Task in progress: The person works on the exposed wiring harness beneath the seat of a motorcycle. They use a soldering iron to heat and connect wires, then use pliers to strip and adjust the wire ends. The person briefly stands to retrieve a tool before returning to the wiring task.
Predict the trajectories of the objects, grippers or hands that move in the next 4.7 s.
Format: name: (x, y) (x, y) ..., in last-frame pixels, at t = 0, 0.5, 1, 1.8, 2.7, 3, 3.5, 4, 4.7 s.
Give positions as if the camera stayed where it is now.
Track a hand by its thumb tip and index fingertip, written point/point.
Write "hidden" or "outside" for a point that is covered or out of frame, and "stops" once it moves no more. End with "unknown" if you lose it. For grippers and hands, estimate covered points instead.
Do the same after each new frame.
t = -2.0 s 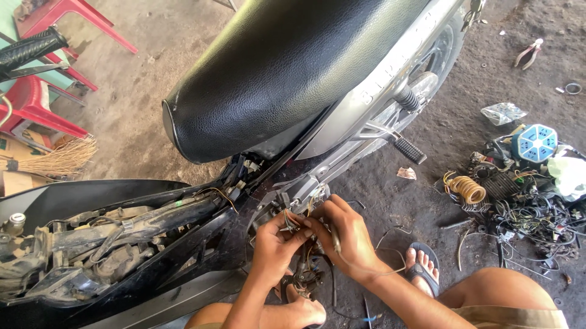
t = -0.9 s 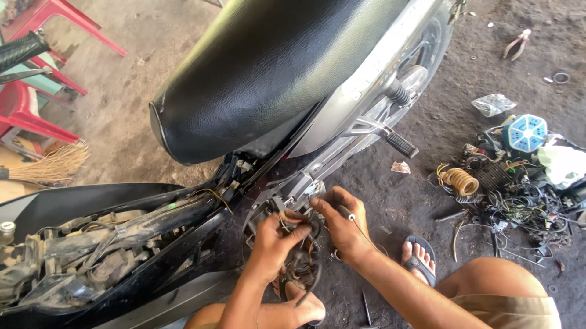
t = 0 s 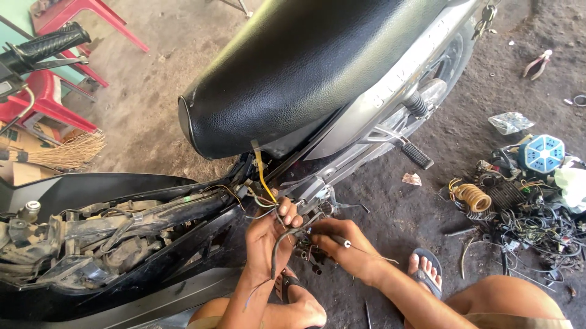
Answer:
bundle of coloured wires with connectors: (291, 224) (292, 225) (297, 216) (304, 221) (304, 220) (309, 221) (316, 222) (310, 223) (305, 208)
pen-shaped soldering probe with thin cord: (339, 240) (341, 242) (336, 250) (349, 227) (339, 229) (342, 225) (351, 221) (341, 233) (386, 203)
left hand: (276, 210)/(278, 194) (268, 209)/(276, 189) (295, 220)/(307, 206) (311, 228)/(314, 209) (304, 219)/(306, 209) (322, 236)/(320, 224) (322, 245)/(314, 217) (307, 223)/(304, 215) (313, 213)/(310, 204)
right hand: (315, 240)/(308, 234) (307, 234)/(307, 227) (320, 230)/(316, 220) (318, 225)/(315, 224) (310, 235)/(315, 231) (313, 224)/(313, 221) (331, 206)/(322, 204) (316, 231)/(316, 228) (389, 197)/(386, 207)

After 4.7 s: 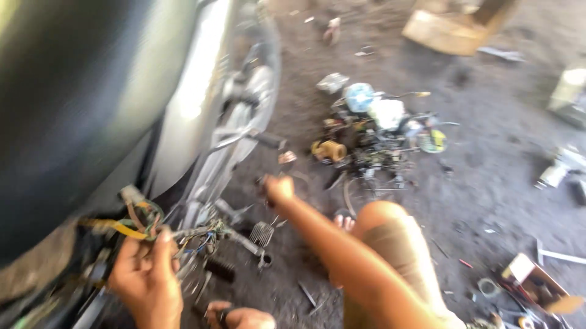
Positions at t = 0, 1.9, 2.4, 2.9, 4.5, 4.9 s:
bundle of coloured wires with connectors: (157, 233) hidden hidden (422, 146) (506, 129) (409, 151)
right hand: (266, 180)/(267, 189) outside (543, 312)/(547, 311) (518, 275)/(525, 274) (395, 187)/(400, 187) (449, 225)/(440, 220)

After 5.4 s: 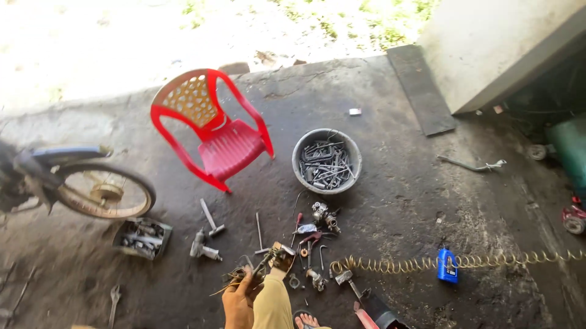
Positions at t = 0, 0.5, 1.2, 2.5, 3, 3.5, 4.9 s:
bundle of coloured wires with connectors: (254, 272) (313, 282) hidden hidden outside outside outside
large metal scissors: hidden hidden hidden (283, 303) (342, 307) (456, 315) outside
left hand: (248, 276)/(249, 274) (293, 268)/(292, 269) (338, 258)/(333, 250) unknown

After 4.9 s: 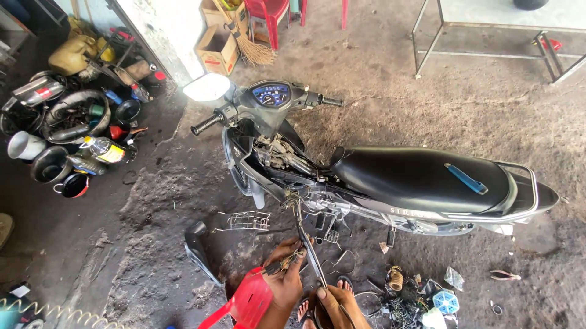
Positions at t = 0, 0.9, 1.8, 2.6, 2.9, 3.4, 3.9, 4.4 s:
bundle of coloured wires with connectors: (293, 249) (306, 250) (306, 251) (335, 228) (356, 234) (348, 221) (312, 195) (305, 173)
large metal scissors: (319, 274) (326, 265) (325, 260) (374, 226) (369, 228) (359, 214) (334, 188) (325, 173)
left hand: (303, 253)/(300, 247) (312, 253)/(310, 244) (313, 256)/(310, 246) (324, 224)/(320, 221) (354, 229)/(352, 221) (346, 211)/(344, 209) (311, 183)/(312, 181) (308, 168)/(311, 165)
right hand: (321, 293)/(316, 300) (339, 276)/(325, 285) (337, 270)/(330, 277) (360, 242)/(357, 236) (358, 237)/(351, 230) (350, 220)/(352, 216) (323, 187)/(320, 189) (312, 173)/(314, 173)

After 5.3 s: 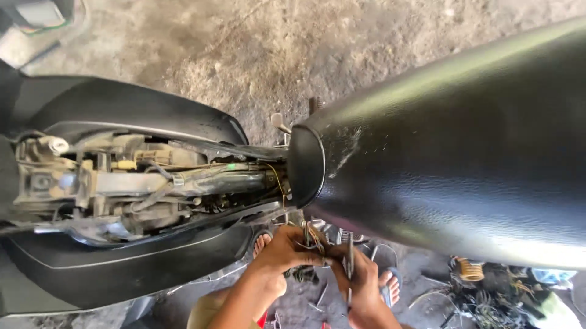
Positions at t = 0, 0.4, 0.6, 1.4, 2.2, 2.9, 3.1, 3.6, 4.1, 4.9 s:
bundle of coloured wires with connectors: (313, 245) (315, 256) (315, 258) (310, 236) (311, 268) (299, 281) (309, 282) (312, 271) (299, 252) (317, 269)
large metal scissors: (350, 263) (348, 252) (348, 261) (333, 246) (337, 267) (322, 271) (333, 266) (340, 265) (327, 290) (314, 280)
left hand: (319, 257)/(322, 245) (329, 246)/(332, 243) (330, 252)/(332, 249) (321, 228)/(324, 226) (313, 265)/(316, 254) (282, 260)/(288, 253) (296, 272)/(299, 266) (295, 251)/(299, 244) (287, 231)/(288, 225) (306, 263)/(305, 259)
right hand: (331, 263)/(332, 254) (333, 258)/(339, 244) (333, 265)/(340, 251) (327, 258)/(324, 240) (321, 269)/(314, 262) (309, 273)/(299, 266) (321, 273)/(311, 261) (329, 263)/(314, 258) (309, 305)/(314, 291) (311, 292)/(295, 286)

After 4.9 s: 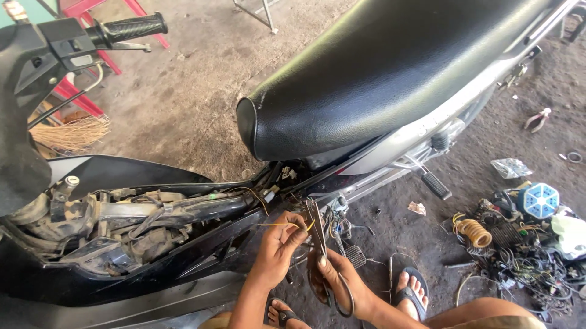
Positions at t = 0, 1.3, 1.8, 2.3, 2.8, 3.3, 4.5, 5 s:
bundle of coloured wires with connectors: (316, 233) (323, 240) (323, 243) (327, 248) (331, 243) stops
large metal scissors: (321, 251) (366, 215) (358, 215) (352, 224) (351, 223) (351, 230) (360, 227) (359, 225)
left hand: (304, 231)/(303, 229) (310, 236)/(313, 238) (303, 251)/(304, 251) (309, 241)/(314, 242) (320, 238)/(317, 232) (332, 242)/(327, 232) (305, 232)/(306, 229) (306, 233)/(308, 229)
right hand: (321, 259)/(310, 270) (354, 217)/(352, 220) (346, 224)/(342, 221) (333, 231)/(331, 228) (336, 231)/(329, 229) (331, 241)/(331, 238) (345, 229)/(335, 226) (349, 228)/(336, 226)

